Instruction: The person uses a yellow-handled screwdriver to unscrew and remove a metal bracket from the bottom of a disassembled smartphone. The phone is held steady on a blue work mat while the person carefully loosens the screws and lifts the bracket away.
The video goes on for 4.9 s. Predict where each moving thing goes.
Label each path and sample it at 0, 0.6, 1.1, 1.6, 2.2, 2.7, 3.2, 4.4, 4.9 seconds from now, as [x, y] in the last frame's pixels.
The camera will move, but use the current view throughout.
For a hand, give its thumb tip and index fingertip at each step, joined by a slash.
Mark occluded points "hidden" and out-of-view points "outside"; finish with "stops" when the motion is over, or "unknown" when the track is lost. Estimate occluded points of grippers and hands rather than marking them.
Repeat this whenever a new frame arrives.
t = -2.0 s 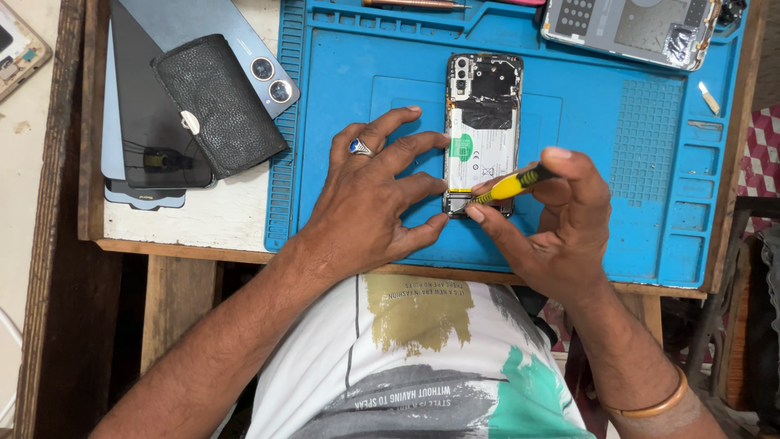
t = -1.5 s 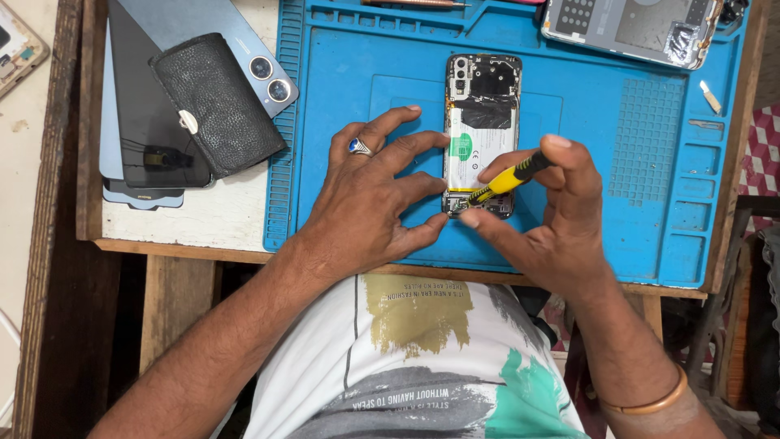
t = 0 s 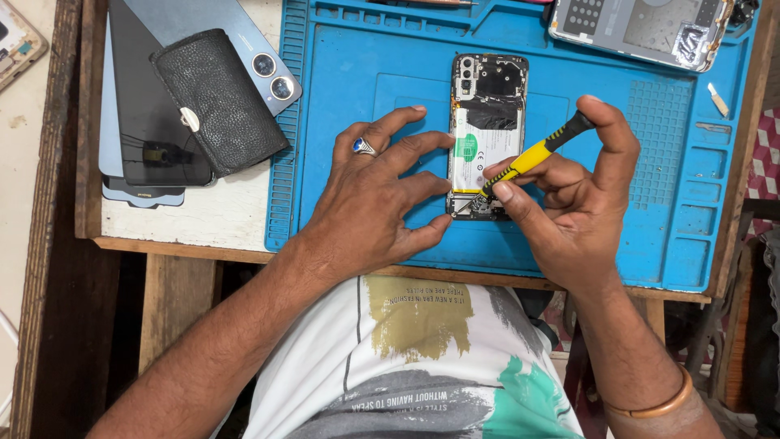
yellow and black screwdriver: [530, 157] [505, 186] [519, 183] [513, 183] [503, 192] [506, 189] [515, 184] [507, 186] [501, 193]
right hand: [504, 187]/[578, 116] [479, 211]/[545, 154] [488, 208]/[566, 153] [484, 207]/[559, 150] [472, 222]/[543, 166] [475, 224]/[539, 159] [487, 212]/[566, 145] [474, 212]/[546, 147] [470, 211]/[540, 157]

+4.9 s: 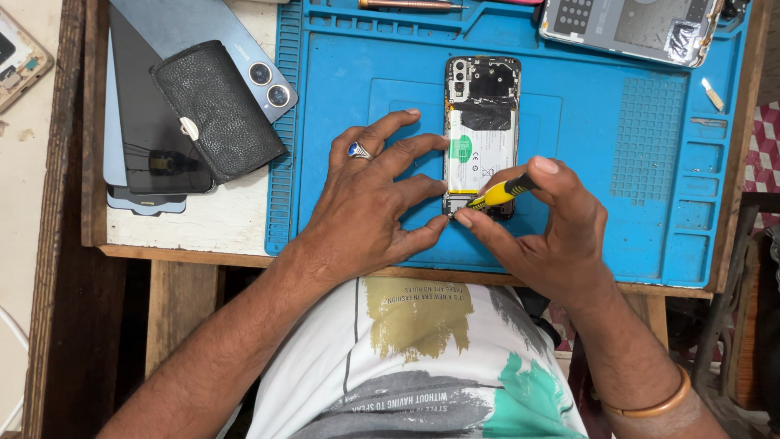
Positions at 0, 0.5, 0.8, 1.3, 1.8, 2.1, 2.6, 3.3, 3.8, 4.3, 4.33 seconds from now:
yellow and black screwdriver: [498, 194] [500, 191] [500, 191] [515, 184] [507, 185] [496, 195] [499, 191] [501, 185] [503, 183] [543, 166] [540, 166]
right hand: [469, 212]/[535, 158] [470, 212]/[533, 151] [474, 210]/[542, 160] [484, 209]/[560, 142] [481, 210]/[548, 146] [480, 216]/[531, 162] [475, 221]/[522, 157] [463, 210]/[540, 146] [470, 209]/[543, 144] [493, 194]/[614, 122] [492, 194]/[613, 123]

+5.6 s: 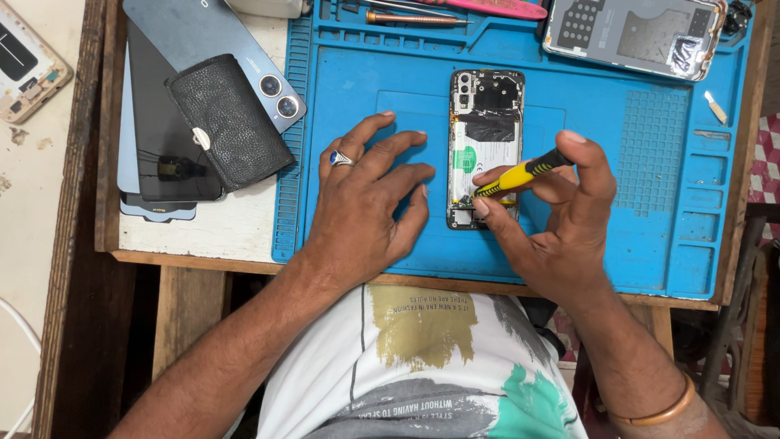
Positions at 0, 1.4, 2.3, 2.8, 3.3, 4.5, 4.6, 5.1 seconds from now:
yellow and black screwdriver: [516, 177] [504, 170] [500, 180] [501, 173] [496, 179] stops
left hand: [419, 196]/[427, 182] [454, 240]/[441, 202] stops
right hand: [485, 206]/[557, 149] [477, 203]/[541, 122] [478, 206]/[530, 137] [481, 199]/[538, 128] [477, 203]/[525, 135] [476, 202]/[530, 129] [469, 212]/[530, 137] [474, 200]/[550, 153]

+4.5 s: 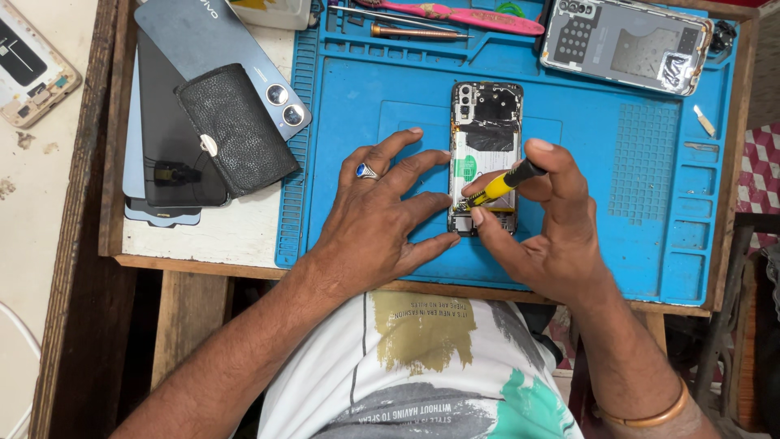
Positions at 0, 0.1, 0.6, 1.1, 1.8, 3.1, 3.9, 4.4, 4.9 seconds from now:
right hand: [475, 211]/[528, 141] [468, 220]/[529, 149] [473, 208]/[547, 164] [471, 204]/[549, 155] [462, 207]/[528, 147] [467, 204]/[541, 137] [472, 207]/[536, 138] [471, 211]/[536, 145] [480, 212]/[542, 143]

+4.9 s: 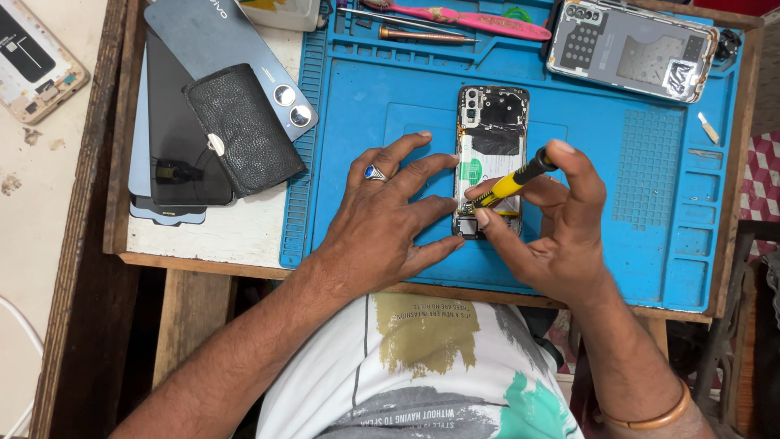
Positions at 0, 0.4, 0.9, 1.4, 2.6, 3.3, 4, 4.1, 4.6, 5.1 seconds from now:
yellow and black screwdriver: [506, 187] [512, 186] [509, 182] [497, 194] [510, 177] [520, 181] [520, 168] [520, 168] [513, 180] [579, 146]
right hand: [484, 216]/[547, 148] [480, 213]/[555, 157] [482, 212]/[547, 150] [475, 219]/[532, 165] [469, 221]/[547, 138] [495, 212]/[563, 143] [492, 205]/[564, 131] [494, 204]/[565, 132] [478, 213]/[557, 150] [537, 182]/[659, 106]

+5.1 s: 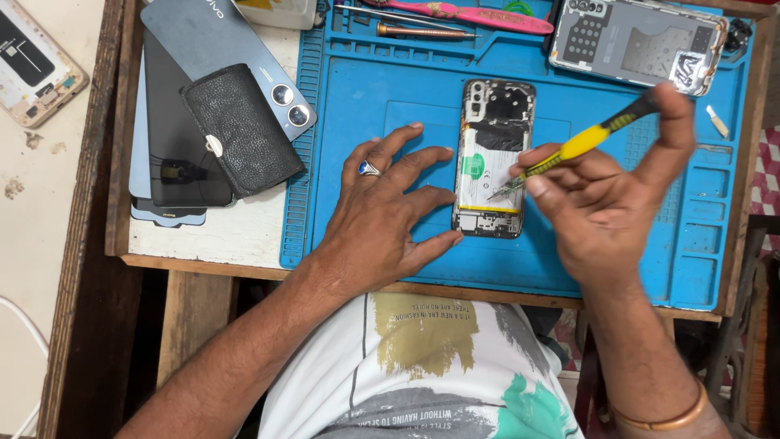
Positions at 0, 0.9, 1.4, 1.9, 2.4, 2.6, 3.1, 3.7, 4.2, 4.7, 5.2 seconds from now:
yellow and black screwdriver: [583, 143] [601, 149] [584, 155] [507, 167] [505, 164] [508, 162] [513, 158] [508, 160] [549, 153] [531, 160] [510, 185]
left hand: [458, 243]/[445, 209] [446, 244]/[446, 223] [443, 242]/[426, 222] [444, 243]/[431, 218] stops
right hand: [540, 180]/[664, 100] [555, 179]/[681, 113] [541, 184]/[654, 113] [478, 201]/[557, 132] [481, 200]/[557, 134] [475, 195]/[558, 122] [483, 190]/[559, 121] [480, 191]/[557, 124] [516, 182]/[602, 114] [504, 195]/[585, 123] [488, 206]/[548, 153]

